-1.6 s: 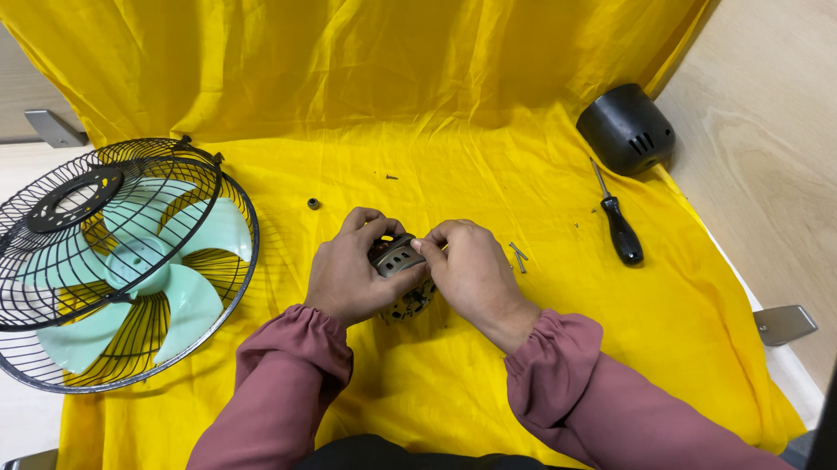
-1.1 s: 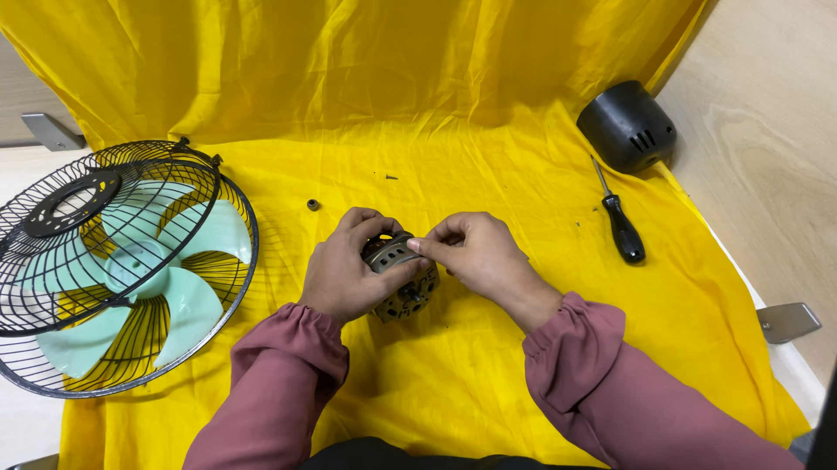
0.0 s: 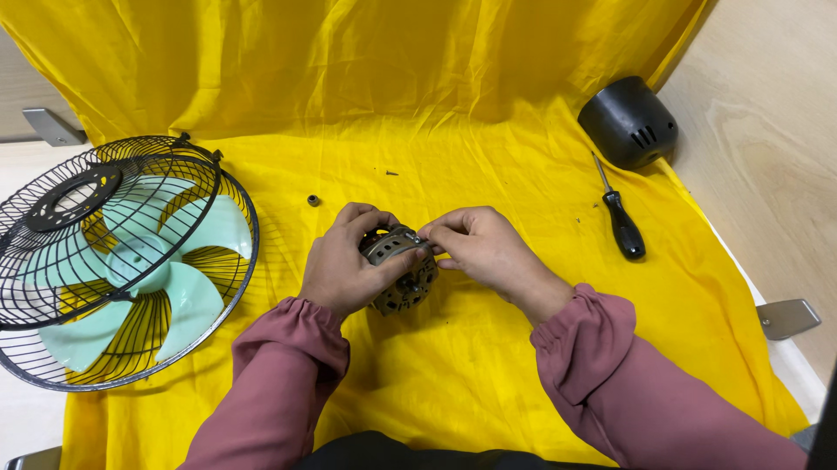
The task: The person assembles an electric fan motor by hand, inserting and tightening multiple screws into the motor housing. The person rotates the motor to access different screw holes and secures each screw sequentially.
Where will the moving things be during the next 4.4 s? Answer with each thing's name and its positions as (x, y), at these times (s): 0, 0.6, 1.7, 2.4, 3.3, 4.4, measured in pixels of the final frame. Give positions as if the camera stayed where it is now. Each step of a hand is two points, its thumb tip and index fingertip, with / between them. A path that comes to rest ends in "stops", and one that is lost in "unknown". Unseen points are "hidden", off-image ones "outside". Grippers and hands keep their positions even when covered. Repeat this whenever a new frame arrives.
right hand: (431, 230)/(422, 237) (422, 242)/(419, 243) (414, 238)/(422, 241) (418, 240)/(414, 235) (415, 233)/(421, 230) (422, 243)/(433, 241)

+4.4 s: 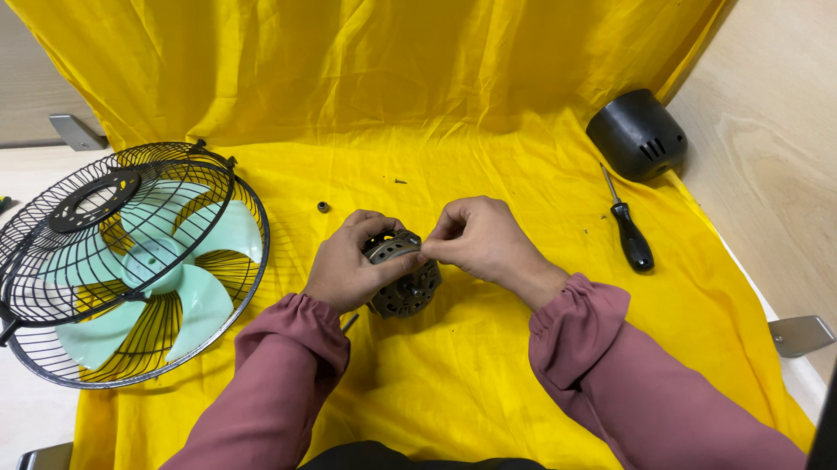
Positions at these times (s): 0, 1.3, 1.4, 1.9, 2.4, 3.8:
left hand: (418, 262)/(397, 234) (420, 263)/(399, 236) (421, 264)/(399, 237) (418, 266)/(401, 241) (422, 270)/(402, 241) (428, 291)/(412, 241)
right hand: (429, 249)/(441, 248) (421, 247)/(428, 240) (421, 246)/(430, 239) (421, 246)/(421, 233) (422, 248)/(419, 241) (430, 272)/(431, 258)

